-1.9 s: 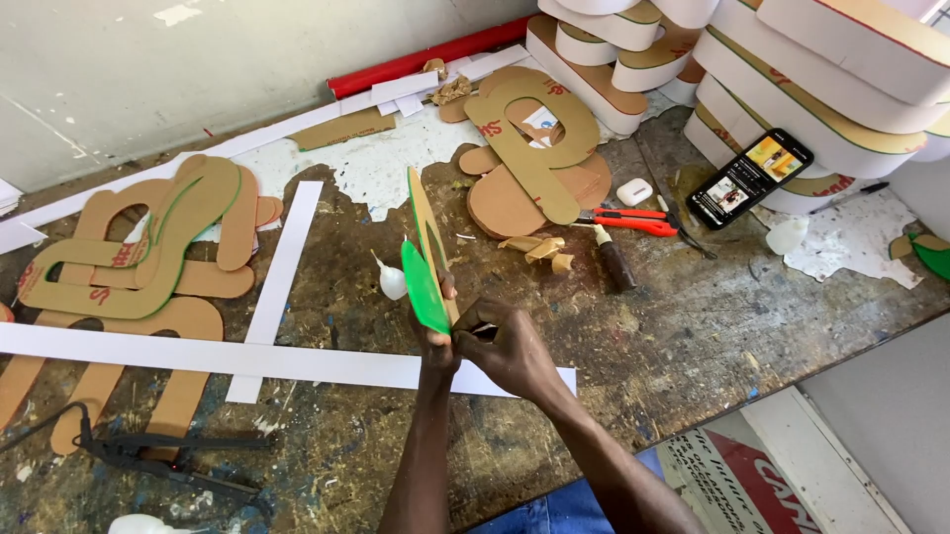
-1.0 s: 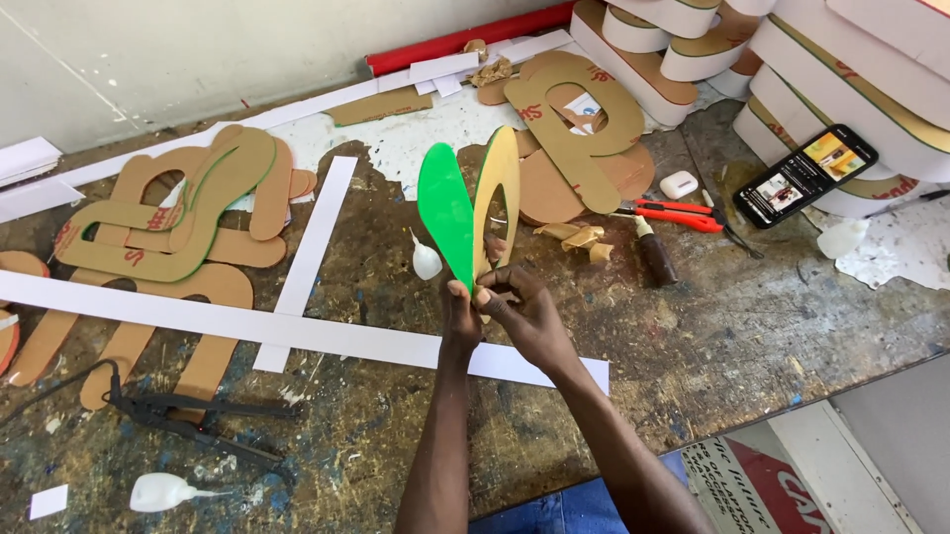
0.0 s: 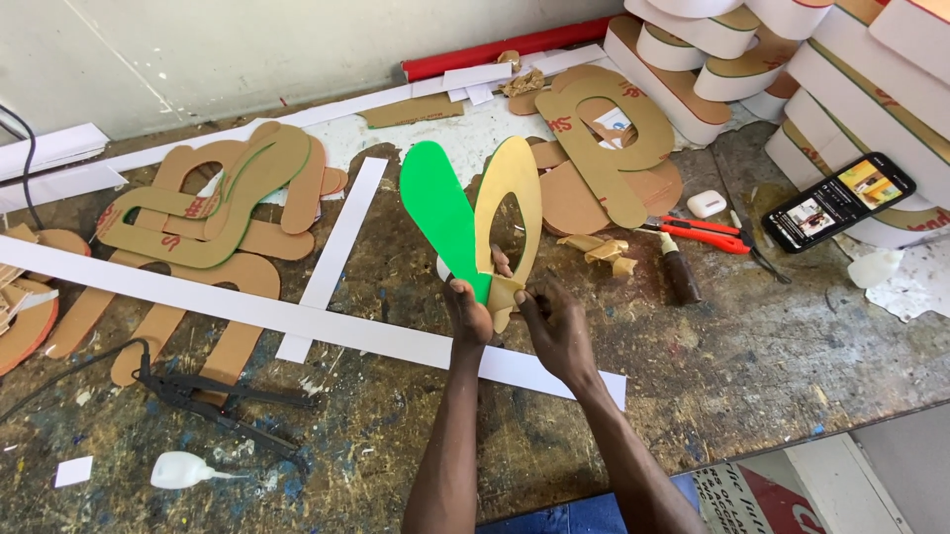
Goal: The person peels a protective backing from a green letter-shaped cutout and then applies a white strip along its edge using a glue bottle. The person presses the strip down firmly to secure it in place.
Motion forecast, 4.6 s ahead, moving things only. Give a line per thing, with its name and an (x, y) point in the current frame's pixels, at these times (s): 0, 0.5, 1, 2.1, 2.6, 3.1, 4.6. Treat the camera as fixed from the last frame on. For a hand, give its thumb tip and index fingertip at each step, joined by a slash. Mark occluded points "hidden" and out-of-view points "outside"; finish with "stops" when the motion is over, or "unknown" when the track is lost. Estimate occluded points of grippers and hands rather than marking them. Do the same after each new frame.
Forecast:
green letter b cutout: (460, 234) (451, 239) (433, 240) (456, 254) (472, 247) (474, 236) (470, 253)
brown protective backing sheet: (508, 230) (508, 239) (510, 248) (551, 258) (533, 255) (538, 248) (552, 261)
left hand: (450, 278)/(504, 258) (443, 274)/(492, 262) (426, 272)/(423, 251) (419, 254)/(480, 238) (434, 252)/(438, 240) (448, 252)/(455, 241) (433, 244)/(501, 263)
right hand: (525, 298)/(526, 308) (557, 298)/(558, 304) (591, 288)/(597, 292) (669, 236)/(672, 229) (509, 339)/(539, 324) (540, 315)/(544, 320) (575, 330)/(569, 335)

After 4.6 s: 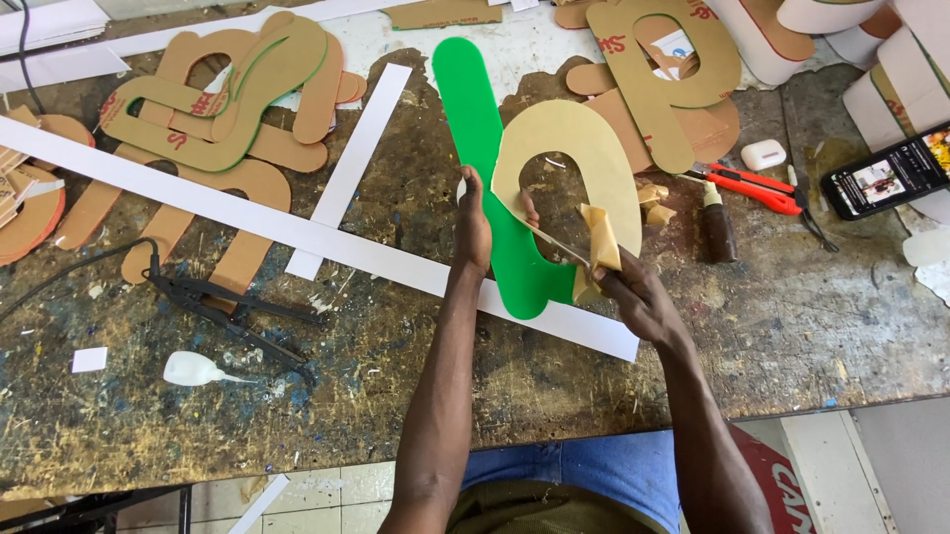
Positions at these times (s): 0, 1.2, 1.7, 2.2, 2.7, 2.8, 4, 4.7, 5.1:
green letter b cutout: (497, 181) (562, 152) (562, 155) (539, 155) (523, 143) (517, 145) (522, 171) (529, 172) (533, 170)
brown protective backing sheet: (586, 200) (595, 180) (594, 198) (585, 217) (566, 211) (553, 193) (556, 250) (554, 245) (548, 253)
left hand: (458, 167)/(530, 196) (532, 188)/(558, 166) (512, 185)/(543, 183) (488, 186)/(524, 196) (462, 182)/(503, 187) (466, 188)/(501, 188) (458, 192)/(479, 188) (467, 199)/(487, 178) (471, 193)/(488, 184)
right hand: (598, 277)/(592, 282) (583, 206)/(579, 195) (587, 226)/(582, 211) (601, 239)/(595, 226) (607, 229)/(599, 219) (633, 201)/(635, 206) (574, 229)/(584, 242) (598, 185)/(596, 184) (595, 200)/(591, 202)

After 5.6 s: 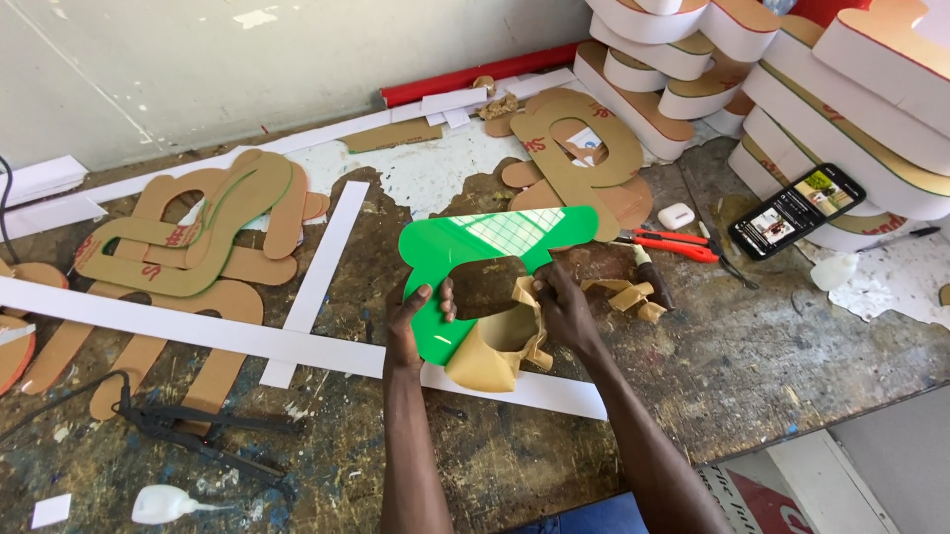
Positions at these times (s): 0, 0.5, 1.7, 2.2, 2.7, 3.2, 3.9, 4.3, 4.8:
green letter b cutout: (482, 258) (466, 247) (453, 225) (447, 218) (446, 218) (436, 220) (424, 226) (514, 249) (506, 246)
brown protective backing sheet: (502, 338) (499, 328) (506, 299) (496, 302) (481, 327) (474, 356) (575, 342) (450, 242) (503, 218)
left hand: (429, 286)/(441, 278) (409, 280)/(423, 259) (396, 285)/(413, 259) (398, 290)/(398, 254) (401, 288)/(408, 258) (382, 293)/(394, 256) (370, 297)/(380, 253) (427, 300)/(448, 269) (428, 290)/(459, 260)
right hand: (538, 283)/(534, 283) (535, 281)/(532, 269) (540, 259)/(531, 252) (536, 271)/(516, 275) (523, 308)/(505, 302) (521, 354)/(504, 359) (628, 311)/(621, 290) (451, 226)/(458, 207) (513, 191)/(512, 190)

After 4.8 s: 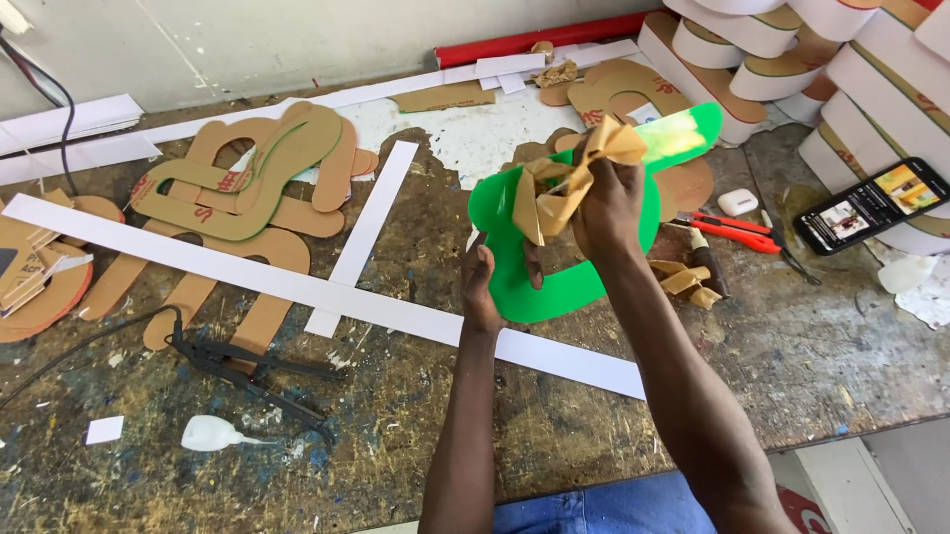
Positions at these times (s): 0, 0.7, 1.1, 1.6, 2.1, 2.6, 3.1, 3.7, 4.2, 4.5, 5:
green letter b cutout: (572, 208) (522, 182) (499, 176) (557, 181) (602, 194) (578, 229) (536, 285) stops
brown protective backing sheet: (572, 178) (587, 272) (862, 113) (787, 154) stops
long white strip: (327, 295) (327, 295) (327, 295) (327, 295) (335, 298) (330, 307) (338, 327) (346, 280) (345, 282) (339, 270) (344, 297)
left hand: (486, 246)/(518, 220) (427, 246)/(471, 220) (421, 248)/(454, 214) (517, 237)/(515, 209) (548, 378)/(546, 344) (512, 355)/(512, 378) (516, 345)/(530, 341) (557, 346)/(570, 309) (490, 313)/(514, 287) (469, 340)/(475, 283) (548, 338)/(555, 331)
right hand: (585, 150)/(585, 149) (588, 252)/(588, 232) (708, 201)/(693, 206) (626, 251)/(620, 236) (663, 271)/(660, 246) (648, 306)/(641, 279) (609, 347)/(606, 349) (609, 345)/(599, 325) (614, 340)/(605, 307) (605, 334)/(588, 321) (604, 339)/(589, 332)

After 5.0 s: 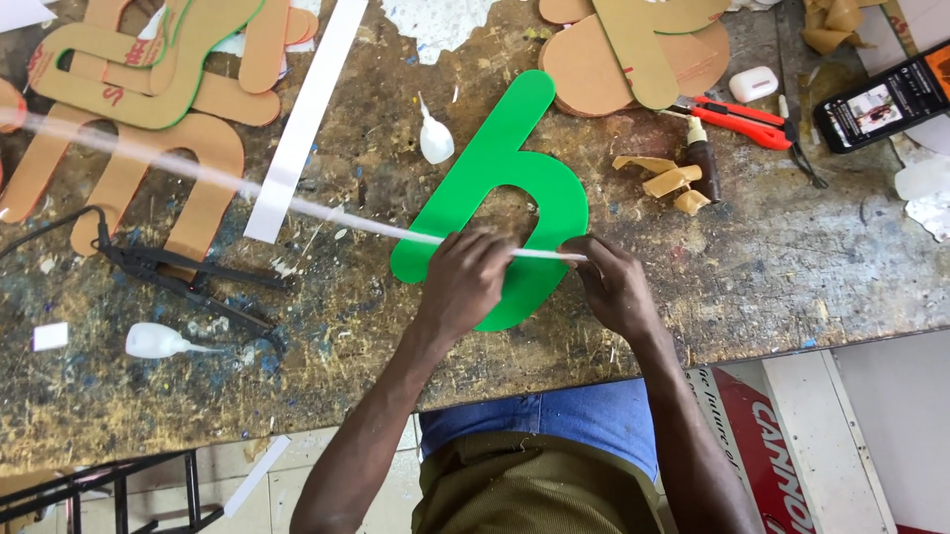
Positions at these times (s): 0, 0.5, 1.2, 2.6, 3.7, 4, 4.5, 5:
green letter b cutout: (502, 196) (502, 196) (502, 196) (502, 196) (502, 196) (502, 196) (501, 213) (523, 228)
long white strip: (289, 205) (295, 215) (295, 239) (306, 195) (294, 195) (281, 187) (199, 236) (223, 240)
dark brown bottle with cream nozzle: (702, 165) (702, 165) (702, 165) (702, 165) (702, 165) (702, 165) (702, 165) (723, 163)
small bunch of brown paper scraps: (668, 181) (668, 181) (668, 181) (668, 181) (668, 181) (668, 181) (668, 181) (740, 212)
left hand: (510, 258)/(518, 250) (499, 269)/(506, 213) (501, 252)/(503, 238) (507, 227)/(508, 221) (507, 230)/(502, 229) (501, 235)/(496, 234) (448, 244)/(451, 240) (418, 229)/(422, 225)
right hand: (573, 260)/(556, 252) (590, 243)/(580, 248) (579, 241)/(579, 241) (577, 248)/(582, 236) (607, 235)/(601, 233) (607, 229)/(596, 222) (536, 328)/(524, 258) (478, 324)/(501, 255)

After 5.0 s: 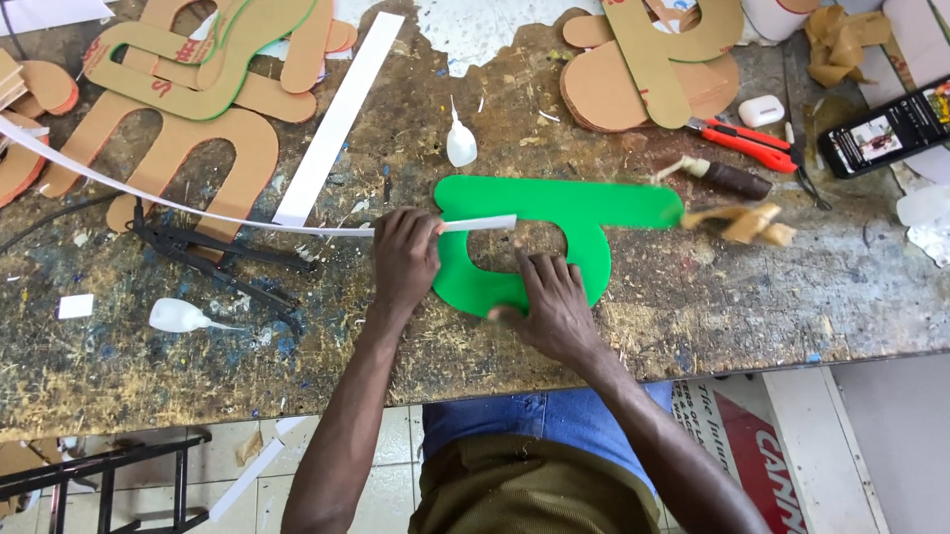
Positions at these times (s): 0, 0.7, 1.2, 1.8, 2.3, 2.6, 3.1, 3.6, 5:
green letter b cutout: (537, 230) (545, 248) stops
long white strip: (252, 224) (289, 169) (289, 140) (289, 144) (315, 150) (321, 149) (336, 153) (318, 153) (382, 163)
small white glue bottle: (460, 142) (460, 142) (460, 142) (507, 143) (606, 160) (599, 169) (607, 164) (600, 165) (585, 173)
left hand: (438, 224)/(442, 221) (504, 228)/(515, 220) (521, 223)/(513, 219) (524, 230)/(514, 221) (518, 231)/(516, 220) (521, 228)/(517, 218) (519, 225)/(516, 220) (520, 228)/(514, 223) (516, 221)/(514, 224)
right hand: (490, 317)/(516, 252) (541, 230)/(531, 218) (544, 192)/(536, 181) (491, 170)/(503, 136) (584, 173)/(613, 142) (580, 182)/(606, 148) (591, 176)/(605, 134) (591, 174)/(605, 162) (580, 177)/(583, 177)

